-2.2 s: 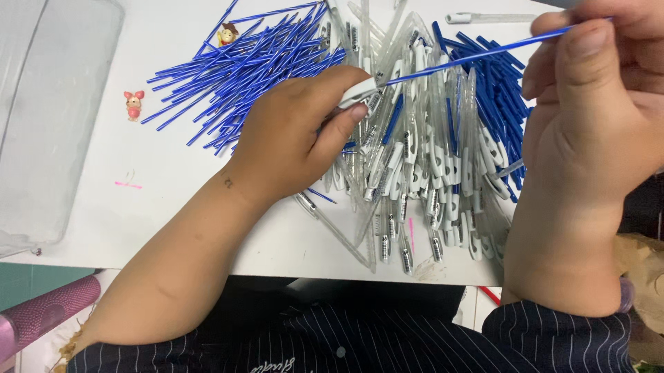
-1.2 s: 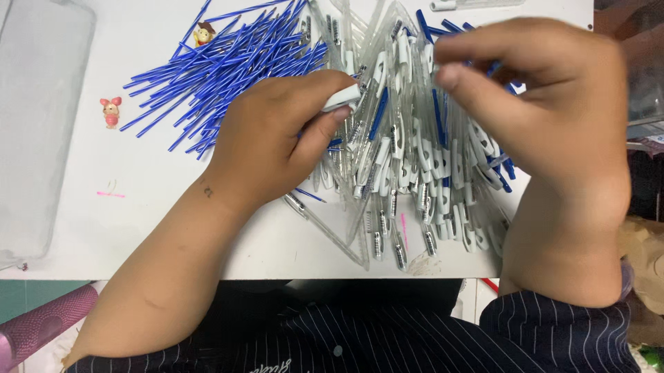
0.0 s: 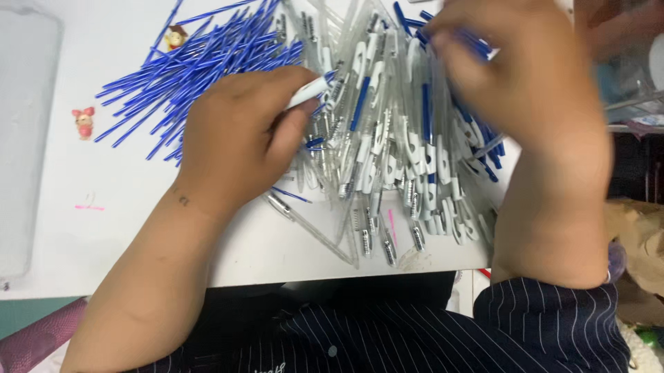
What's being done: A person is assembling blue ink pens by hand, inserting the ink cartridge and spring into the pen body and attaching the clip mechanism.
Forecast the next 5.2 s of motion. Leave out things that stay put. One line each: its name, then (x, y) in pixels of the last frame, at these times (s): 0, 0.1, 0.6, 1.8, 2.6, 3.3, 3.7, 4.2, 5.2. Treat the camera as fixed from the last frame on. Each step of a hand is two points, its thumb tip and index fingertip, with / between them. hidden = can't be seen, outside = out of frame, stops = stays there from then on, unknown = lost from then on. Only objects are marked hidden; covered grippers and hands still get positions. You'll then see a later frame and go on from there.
clear pen barrel with white clip: (306, 93) (310, 99) (313, 103) (314, 125) (329, 129) (337, 140) (344, 142) (346, 154) (360, 116)
short dark blue pen plunger: hidden hidden (470, 32) (373, 120) (373, 122) (384, 117) (391, 102) (374, 128) (379, 103)
left hand: (307, 104)/(316, 85) (308, 108)/(315, 88) (308, 112)/(317, 99) (334, 139)/(339, 128) (341, 142)/(335, 149) (346, 155)/(359, 126) (338, 164)/(371, 146) (353, 175)/(386, 151) (343, 164)/(374, 132)
right hand: (445, 44)/(432, 38) (493, 23)/(479, 23) (451, 42)/(449, 31) (382, 135)/(373, 100) (385, 118)/(377, 110) (388, 118)/(367, 76) (405, 85)/(402, 79) (378, 118)/(367, 112) (406, 94)/(389, 69)

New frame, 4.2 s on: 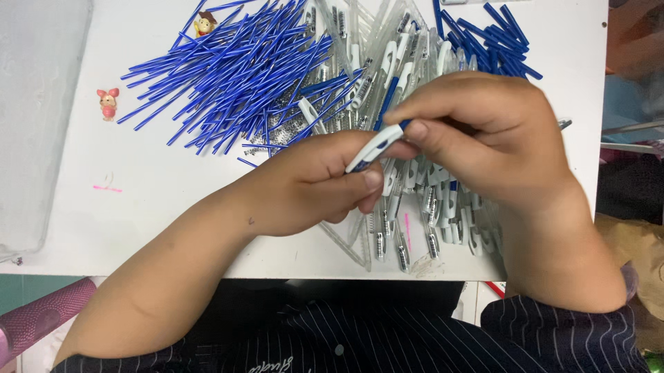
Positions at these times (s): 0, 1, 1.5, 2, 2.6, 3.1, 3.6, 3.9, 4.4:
clear pen barrel with white clip: (371, 150) (389, 113) (371, 117) hidden hidden hidden hidden hidden hidden
short dark blue pen plunger: (404, 125) (410, 101) (391, 101) hidden hidden hidden hidden hidden hidden
clear pen barrel with white clip: (461, 121) (461, 121) (461, 121) (461, 121) (461, 121) (501, 112) (277, 176) (184, 76) (300, 60)
left hand: (377, 173)/(411, 151) (367, 160)/(401, 131) (362, 140)/(386, 126) (101, 35)/outside (147, 30)/outside (340, 92)/(357, 46) (333, 157)/(337, 116) (239, 91)/(232, 28) (304, 80)/(314, 48)
right hand: (409, 116)/(397, 109) (439, 93)/(424, 67) (413, 120)/(392, 81) unknown

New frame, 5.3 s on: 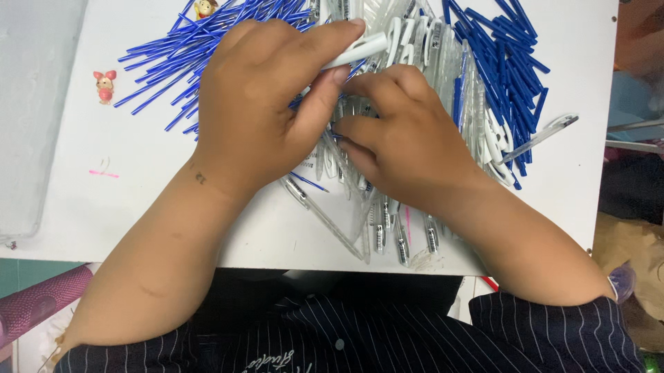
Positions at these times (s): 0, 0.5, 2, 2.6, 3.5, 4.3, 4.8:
clear pen barrel with white clip: (351, 53) (346, 48) (341, 51) (353, 62) (364, 79) (352, 69) (332, 36)
small metal spring: hidden hidden hidden (435, 88) (417, 56) hidden hidden
left hand: (333, 62)/(354, 30) (330, 63)/(347, 30) (327, 60)/(339, 39) (349, 82)/(368, 45) (355, 104)/(381, 82) (349, 92)/(373, 70) (325, 58)/(339, 13)
right hand: (341, 139)/(339, 129) (353, 135)/(356, 125) (387, 217)/(368, 222) (431, 95)/(442, 62) (428, 46)/(434, 33) (410, 53)/(409, 37) (345, 122)/(332, 121)

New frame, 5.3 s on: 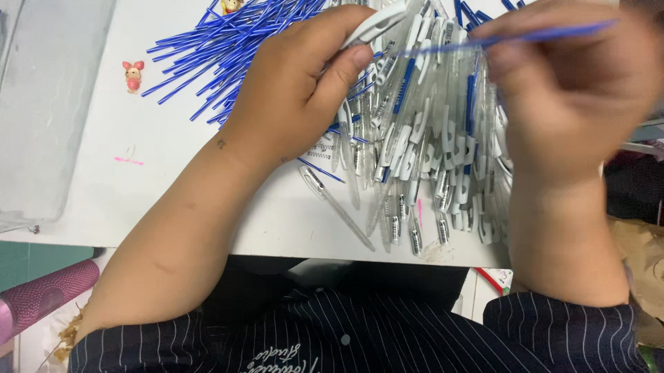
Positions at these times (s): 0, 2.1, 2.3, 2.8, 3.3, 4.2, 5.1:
clear pen barrel with white clip: (373, 26) (377, 43) (387, 54) (397, 70) (397, 72) (400, 90) (387, 69)
short dark blue pen plunger: hidden hidden (496, 42) (466, 39) (456, 50) (438, 70) (402, 64)
left hand: (363, 51)/(378, 19) (367, 65)/(376, 55) (377, 76)/(395, 60) (386, 91)/(400, 82) (386, 96)/(405, 68) (396, 119)/(418, 75) (385, 98)/(391, 42)
right hand: (496, 36)/(523, 34) outside/(482, 9) (520, 6)/(506, 3) (501, 18)/(499, 3) (436, 56)/(423, 53) (436, 71)/(422, 53) (417, 88)/(422, 37)

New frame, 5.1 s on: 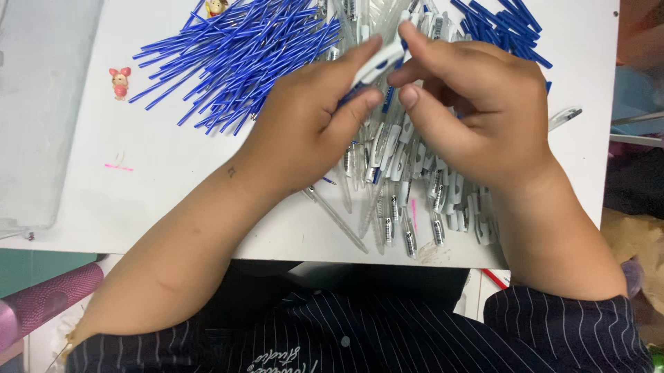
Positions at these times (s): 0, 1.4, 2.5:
right hand: (407, 86)/(408, 34) (432, 78)/(407, 58) (416, 53)/(407, 46)

